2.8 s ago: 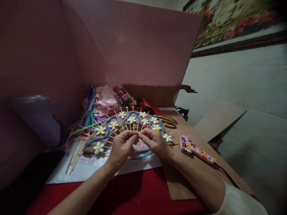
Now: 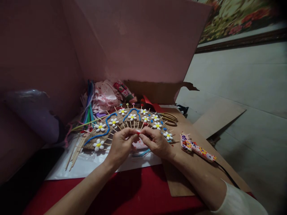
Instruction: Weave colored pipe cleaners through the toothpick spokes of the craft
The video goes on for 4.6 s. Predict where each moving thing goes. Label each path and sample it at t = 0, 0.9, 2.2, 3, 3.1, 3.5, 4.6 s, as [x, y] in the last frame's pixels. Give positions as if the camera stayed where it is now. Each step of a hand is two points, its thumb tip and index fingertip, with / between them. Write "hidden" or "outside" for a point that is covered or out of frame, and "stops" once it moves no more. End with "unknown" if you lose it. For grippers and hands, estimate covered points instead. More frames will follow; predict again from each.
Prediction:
left hand: [140, 134]/[139, 135] [142, 135]/[141, 136] [141, 137]/[141, 141] [138, 139]/[139, 146] [138, 139]/[138, 145] [137, 140]/[136, 146] [139, 133]/[137, 136]
right hand: [140, 137]/[138, 140] [140, 135]/[141, 140] [141, 138]/[143, 142] [142, 140]/[146, 146] [142, 140]/[145, 145] [141, 141]/[142, 146] [141, 137]/[140, 140]

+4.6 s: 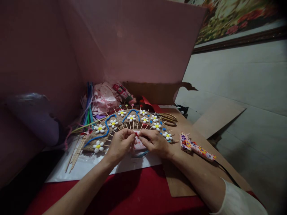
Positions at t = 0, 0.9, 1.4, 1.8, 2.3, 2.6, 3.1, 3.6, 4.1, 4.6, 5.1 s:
red pipe cleaner: [136, 135] [139, 142] [138, 136] stops
left hand: [138, 133]/[136, 137] [139, 144]/[138, 147] [139, 135]/[137, 138] [139, 135]/[137, 136] [140, 135]/[138, 140] [141, 137]/[140, 143] [141, 138]/[139, 143] [141, 140]/[138, 145] [140, 135]/[140, 137] [140, 134]/[138, 137] [139, 137]/[138, 140]

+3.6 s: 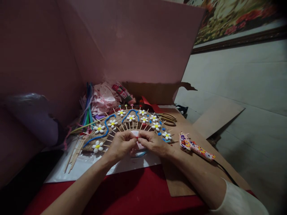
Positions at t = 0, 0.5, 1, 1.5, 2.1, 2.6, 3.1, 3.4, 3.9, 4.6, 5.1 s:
left hand: [140, 140]/[138, 144] [139, 135]/[139, 136] [139, 134]/[137, 136] [138, 137]/[138, 140] [139, 134]/[139, 140] [138, 140]/[137, 149] unknown

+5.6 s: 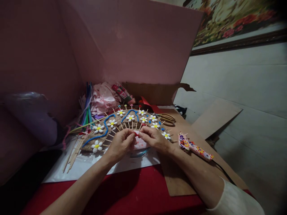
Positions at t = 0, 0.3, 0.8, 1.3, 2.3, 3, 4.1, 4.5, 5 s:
red pipe cleaner: [136, 135] [136, 135] [137, 134] [136, 132] [138, 135] [133, 129] [131, 126] [140, 136] [143, 136]
gold-handled scissors: [165, 119] [165, 119] [165, 119] [165, 119] [163, 115] [188, 123] [142, 143] [150, 154] [154, 158]
left hand: [138, 133]/[137, 138] [137, 133]/[137, 136] [139, 134]/[138, 137] [139, 131]/[136, 134] [135, 133]/[132, 132] [130, 128]/[128, 127] [126, 129]/[124, 126] [137, 138]/[133, 137] [141, 141]/[138, 140]
right hand: [139, 134]/[140, 139] [138, 135]/[139, 139] [139, 137]/[140, 140] [139, 136]/[137, 139] [165, 121]/[164, 117] [187, 128]/[182, 121] [134, 158]/[139, 134] [141, 171]/[144, 157] [147, 175]/[148, 156]

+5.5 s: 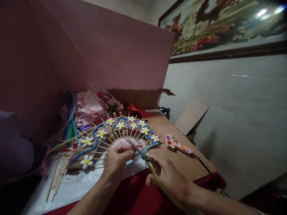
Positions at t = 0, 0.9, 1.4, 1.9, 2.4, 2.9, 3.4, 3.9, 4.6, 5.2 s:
red pipe cleaner: [137, 148] [138, 145] [137, 150] [135, 145] [131, 143] [130, 144] [130, 147] [131, 149] [133, 147] [134, 146]
gold-handled scissors: [150, 163] [151, 163] [152, 162] [152, 134] [152, 121] stops
left hand: [137, 151]/[133, 151] [135, 150]/[132, 148] [136, 150]/[132, 149] [135, 145]/[135, 142] [132, 142]/[131, 141] [132, 144]/[129, 139] [131, 148]/[130, 142] [132, 149]/[130, 144] [135, 146]/[136, 147] [133, 147]/[135, 150]
right hand: [145, 179]/[145, 167] [148, 182]/[148, 166] [152, 177]/[149, 167] unknown

